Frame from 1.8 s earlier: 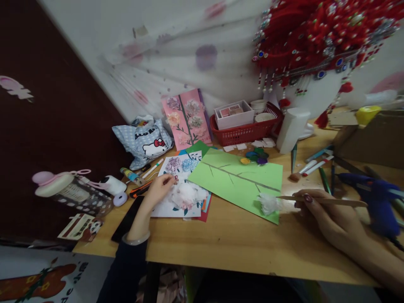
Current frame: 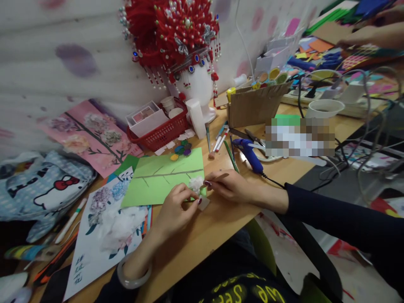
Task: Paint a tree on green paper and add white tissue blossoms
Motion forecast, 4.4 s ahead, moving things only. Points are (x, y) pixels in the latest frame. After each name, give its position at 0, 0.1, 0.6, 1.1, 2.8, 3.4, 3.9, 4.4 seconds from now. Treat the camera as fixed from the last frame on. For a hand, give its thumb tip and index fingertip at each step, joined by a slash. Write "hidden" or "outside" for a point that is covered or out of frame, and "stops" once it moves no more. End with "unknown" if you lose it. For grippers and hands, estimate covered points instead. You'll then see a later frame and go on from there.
wooden modeling stick: (218, 178) (218, 176) (220, 182) (219, 182) (225, 177) (224, 181) (225, 182) hidden
white tissue petal: (204, 203) (204, 202) (205, 193) hidden hidden hidden hidden hidden
left hand: (196, 199)/(198, 202) (198, 198)/(200, 201) (199, 190)/(200, 191) (183, 185)/(180, 172) (137, 196)/(149, 190) (90, 247)/(96, 243) (87, 245)/(92, 242) (86, 244)/(89, 244)
right hand: (209, 185)/(205, 186) (209, 183)/(206, 186) (216, 187)/(212, 190) (213, 186)/(209, 188) (215, 182)/(214, 183) stops

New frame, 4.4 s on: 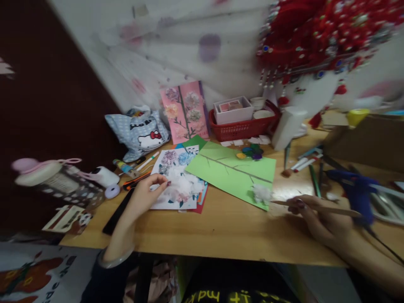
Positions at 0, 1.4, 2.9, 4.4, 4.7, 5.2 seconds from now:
wooden modeling stick: hidden (306, 204) (323, 207) (312, 207) (306, 205) (298, 198)
white tissue petal: (169, 183) (269, 197) hidden hidden hidden hidden
white tissue petal: hidden hidden hidden (179, 176) (241, 208) (274, 216)
left hand: (168, 183)/(167, 184) (263, 198)/(271, 192) (249, 187)/(255, 178) (177, 178)/(176, 178) (237, 197)/(235, 200) (272, 203)/(268, 206)

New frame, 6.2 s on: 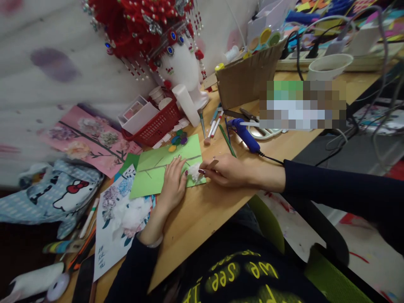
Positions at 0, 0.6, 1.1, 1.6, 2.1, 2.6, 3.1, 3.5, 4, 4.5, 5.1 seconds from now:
wooden modeling stick: (209, 166) (208, 169) (209, 170) (213, 166) (227, 158) (224, 157) (212, 156) (206, 172) (230, 195) (223, 193) (215, 190)
white tissue petal: hidden hidden hidden hidden hidden hidden (104, 234) (175, 238) (200, 196) (195, 193) hidden
left hand: (186, 173)/(188, 163) (186, 176)/(187, 163) (185, 176)/(188, 163) (187, 176)/(189, 163) (180, 176)/(187, 166) (111, 245)/(108, 237) (99, 242)/(102, 242) (168, 235)/(169, 239) (191, 194)/(194, 195) (184, 192)/(188, 178) (182, 184)/(185, 169)
right hand: (202, 172)/(203, 175) (204, 173)/(200, 176) (202, 174)/(200, 177) (206, 169)/(204, 174) (216, 164)/(215, 166) (213, 164)/(211, 165) (206, 161)/(197, 160) (202, 172)/(190, 170) (220, 199)/(213, 204) unknown

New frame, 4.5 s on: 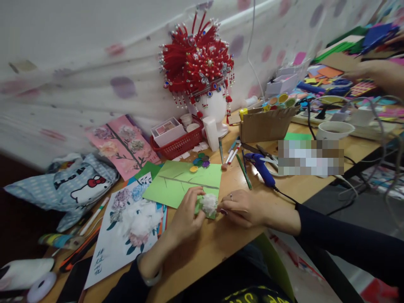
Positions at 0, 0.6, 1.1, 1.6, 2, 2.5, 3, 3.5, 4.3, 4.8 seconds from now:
wooden modeling stick: (240, 217) (231, 214) (234, 217) (231, 223) (236, 221) (226, 206) (218, 193) (211, 183) (211, 186) (215, 188)
left hand: (199, 209)/(206, 197) (195, 201)/(199, 188) (195, 201)/(199, 188) (195, 202)/(199, 188) (195, 201)/(198, 187) (193, 202)/(198, 188) (193, 201)/(199, 188) (194, 202)/(200, 190) (122, 227)/(127, 221) (145, 231)/(147, 224)

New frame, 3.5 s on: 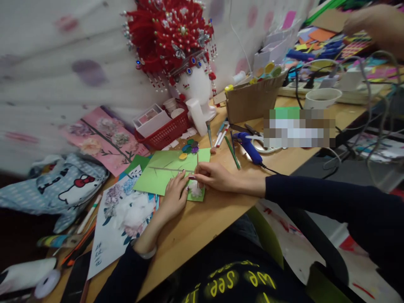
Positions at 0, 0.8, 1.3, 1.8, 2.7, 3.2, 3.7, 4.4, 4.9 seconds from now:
wooden modeling stick: (197, 167) (198, 171) (202, 172) (200, 174) (209, 174) (204, 190) (203, 188) (203, 196) (202, 194)
left hand: (185, 188)/(191, 176) (114, 221)/(118, 215) (138, 222)/(140, 215) (125, 215)/(131, 217) (191, 196)/(195, 198) (188, 197)/(193, 194) (179, 198)/(188, 183) (178, 198)/(187, 184) (168, 199)/(176, 191)
right hand: (191, 176)/(200, 178) (190, 177)/(203, 182) (190, 182)/(200, 186) (189, 182)/(197, 189) (200, 179)/(206, 187) (196, 191)/(199, 194) (195, 193)/(201, 195) (200, 200)/(198, 204) (198, 191)/(200, 193)

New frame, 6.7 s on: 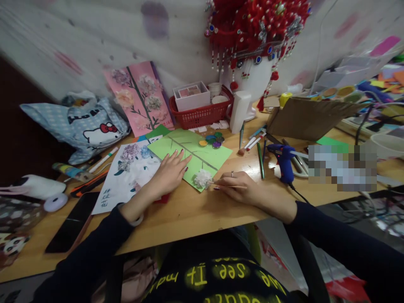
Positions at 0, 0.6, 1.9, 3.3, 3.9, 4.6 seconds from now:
wooden modeling stick: (229, 187) (228, 190) (226, 194) hidden (232, 175) (238, 178)
left hand: (185, 169)/(190, 157) (194, 168)/(197, 157) (195, 169)/(199, 159) (196, 170)/(196, 171) (199, 178)/(193, 180) (170, 169)/(174, 167)

